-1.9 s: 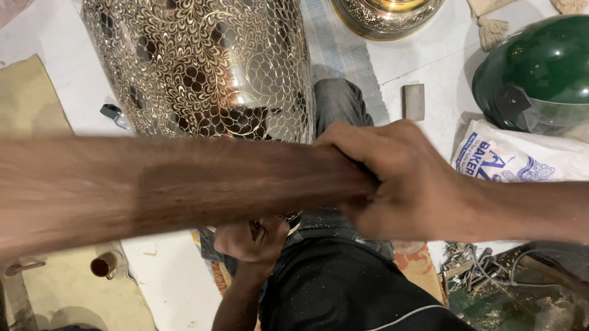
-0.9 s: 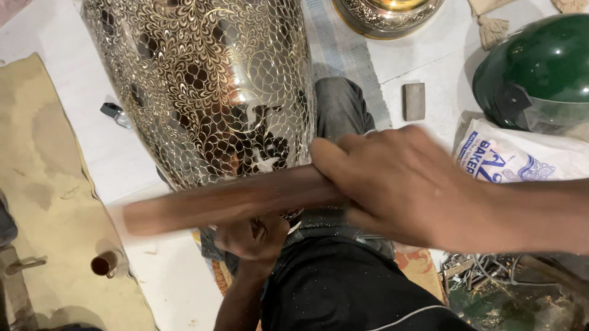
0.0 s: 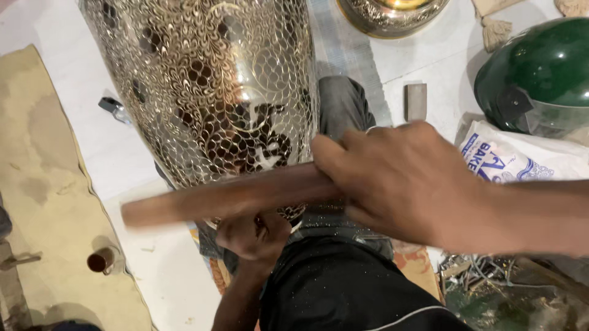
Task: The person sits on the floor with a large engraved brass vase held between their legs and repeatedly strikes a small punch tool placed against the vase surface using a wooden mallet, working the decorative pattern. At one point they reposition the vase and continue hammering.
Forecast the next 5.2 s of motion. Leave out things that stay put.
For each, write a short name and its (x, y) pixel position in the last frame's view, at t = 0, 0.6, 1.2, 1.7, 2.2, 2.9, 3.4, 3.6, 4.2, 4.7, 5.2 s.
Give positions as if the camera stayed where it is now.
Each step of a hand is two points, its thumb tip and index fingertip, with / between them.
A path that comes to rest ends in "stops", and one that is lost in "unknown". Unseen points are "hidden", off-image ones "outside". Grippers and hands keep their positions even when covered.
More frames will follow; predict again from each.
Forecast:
flat wooden mallet stick: (244, 195) (233, 156) (244, 195) (195, 251) (186, 244) (177, 231) (187, 216) (205, 211) (254, 185) (258, 176) (261, 170)
left hand: (262, 201)/(266, 199) (247, 192)/(234, 190) (243, 211)/(243, 200) (261, 212)/(262, 203) (267, 212)/(265, 203) (267, 212)/(262, 204) (269, 223)/(264, 206) (263, 212)/(268, 202) (272, 204)/(274, 218) (274, 201)/(276, 179) (279, 201)/(275, 172)
right hand: (356, 191)/(348, 161) (365, 183)/(335, 161) (365, 199)/(342, 173) (328, 220)/(307, 186) (324, 217)/(305, 182) (328, 210)/(305, 173) (353, 188)/(334, 172) (343, 195)/(330, 168) (364, 174)/(359, 171) (379, 185)/(369, 156) (379, 186)/(365, 145)

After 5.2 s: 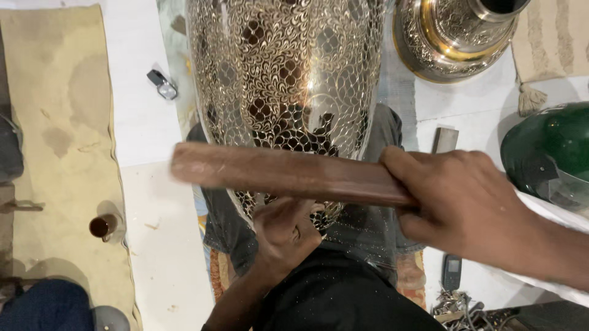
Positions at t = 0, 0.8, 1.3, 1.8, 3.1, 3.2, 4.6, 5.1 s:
flat wooden mallet stick: (299, 175) (307, 167) (319, 122) (311, 182) (291, 166) (299, 169) (373, 149) (331, 151)
small metal punch: hidden hidden (329, 193) hidden hidden hidden (321, 168) (307, 192)
left hand: (305, 209)/(313, 180) (304, 207)/(314, 189) (305, 219)/(317, 189) (302, 214)/(316, 205) (306, 215)/(315, 192) (303, 208)/(311, 195) (303, 177)/(315, 156) (289, 199)/(304, 173)
right hand: (413, 217)/(408, 175) (415, 213)/(411, 175) (413, 209)/(409, 177) (414, 216)/(407, 180) (408, 209)/(402, 171) (402, 210)/(401, 176) (384, 198)/(395, 181) (405, 203)/(402, 161)

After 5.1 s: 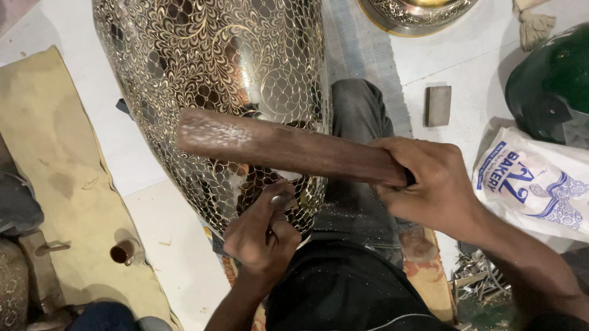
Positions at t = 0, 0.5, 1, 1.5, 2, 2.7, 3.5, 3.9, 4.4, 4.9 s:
flat wooden mallet stick: (299, 150) (238, 156) (220, 197) (234, 181) (258, 196) (256, 191) (255, 184) (256, 178) (271, 171) (286, 140)
left hand: (266, 208)/(272, 180) (265, 212)/(273, 190) (270, 215)/(271, 202) (260, 207)/(265, 191) (265, 207)/(270, 210) (277, 209)/(280, 190) (276, 214)/(275, 186) (279, 215)/(282, 185) (279, 211)/(287, 178) (270, 196)/(271, 173)
right hand: (386, 188)/(375, 145) (389, 197)/(376, 170) (391, 200)/(378, 180) (386, 195)/(368, 168) (385, 199)/(376, 186) (383, 185)/(373, 175) (383, 185)/(369, 178) (396, 191)/(373, 172) (405, 195)/(395, 162) (390, 198)/(379, 172)

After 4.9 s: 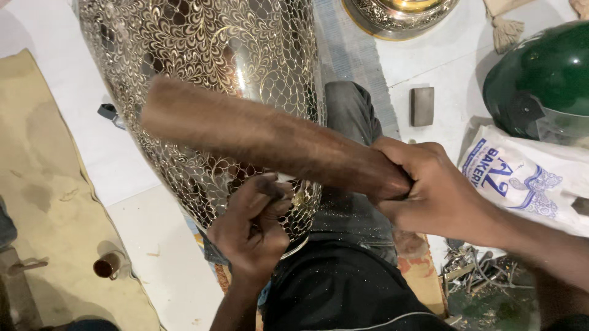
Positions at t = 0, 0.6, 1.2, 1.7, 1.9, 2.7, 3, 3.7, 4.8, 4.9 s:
flat wooden mallet stick: (281, 143) (271, 119) (242, 158) (252, 176) (256, 191) (245, 168) (250, 169) (210, 206) (227, 197) (260, 190)
small metal punch: (274, 189) (262, 186) hidden hidden hidden hidden hidden hidden hidden hidden
left hand: (266, 199)/(268, 176) (262, 200)/(263, 181) (259, 213)/(265, 194) (255, 209)/(261, 195) (256, 211)/(263, 201) (274, 208)/(265, 197) (264, 205)/(264, 190) (295, 209)/(288, 202) (281, 204)/(282, 205) (279, 204)/(280, 193)
right hand: (385, 196)/(373, 171) (367, 185)/(363, 165) (379, 208)/(365, 170) (398, 194)/(381, 164) (388, 205)/(376, 186) (387, 198)/(360, 168) (395, 194)/(367, 154) (395, 220)/(380, 177) (398, 205)/(388, 175) (403, 202)/(389, 176)

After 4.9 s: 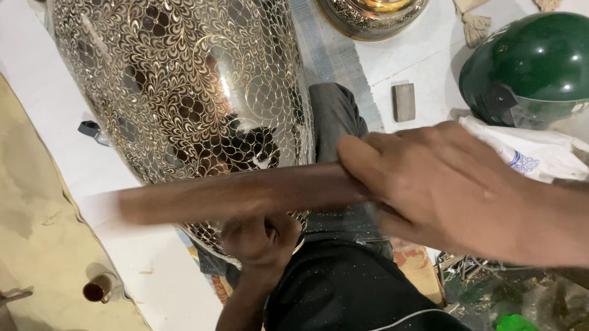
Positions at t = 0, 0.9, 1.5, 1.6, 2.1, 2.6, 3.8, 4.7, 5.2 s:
flat wooden mallet stick: (253, 193) (234, 179) (221, 158) (249, 177) (217, 179) (243, 149) (253, 143) (197, 179) (198, 157)
left hand: (274, 207)/(273, 196) (270, 206)/(272, 191) (274, 212)/(271, 191) (269, 199)/(268, 175) (277, 204)/(279, 191) (268, 192)/(266, 184) (270, 196)/(268, 179) (260, 200)/(264, 184) (273, 197)/(269, 179)
right hand: (395, 193)/(379, 168) (385, 193)/(367, 164) (412, 199)/(402, 174) (402, 187)/(379, 154) (379, 184)/(365, 154) (395, 180)/(361, 146) (378, 174)/(352, 143) (378, 173)/(360, 148) (372, 169)/(358, 142)

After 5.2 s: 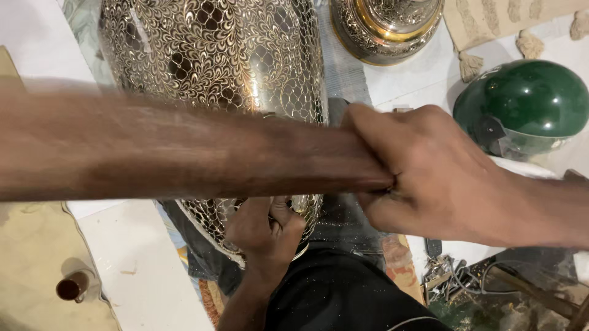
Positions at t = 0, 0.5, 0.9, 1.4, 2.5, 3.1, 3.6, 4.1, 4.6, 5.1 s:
flat wooden mallet stick: (216, 154) (255, 128) (237, 152) (199, 220) (224, 199) (172, 207) (177, 215) (196, 195) (197, 150) (370, 169)
small metal punch: hidden (270, 172) (268, 191) hidden hidden hidden hidden hidden (210, 199) (158, 236)
left hand: (279, 202)/(278, 184) (276, 191)/(271, 170) (270, 188)/(256, 182) (291, 204)/(283, 183) (263, 193)/(261, 186) (256, 197)/(239, 188) (261, 194)/(249, 196) (252, 195)/(250, 177) (244, 191)/(221, 192) (154, 223)/(140, 224)
right hand: (384, 182)/(373, 155) (382, 170)/(362, 135) (383, 170)/(351, 131) (332, 196)/(329, 157) (333, 187)/(326, 163) (336, 197)/(315, 176) (298, 197)/(319, 171) (336, 188)/(308, 162) (356, 182)/(332, 144) (346, 195)/(349, 195)

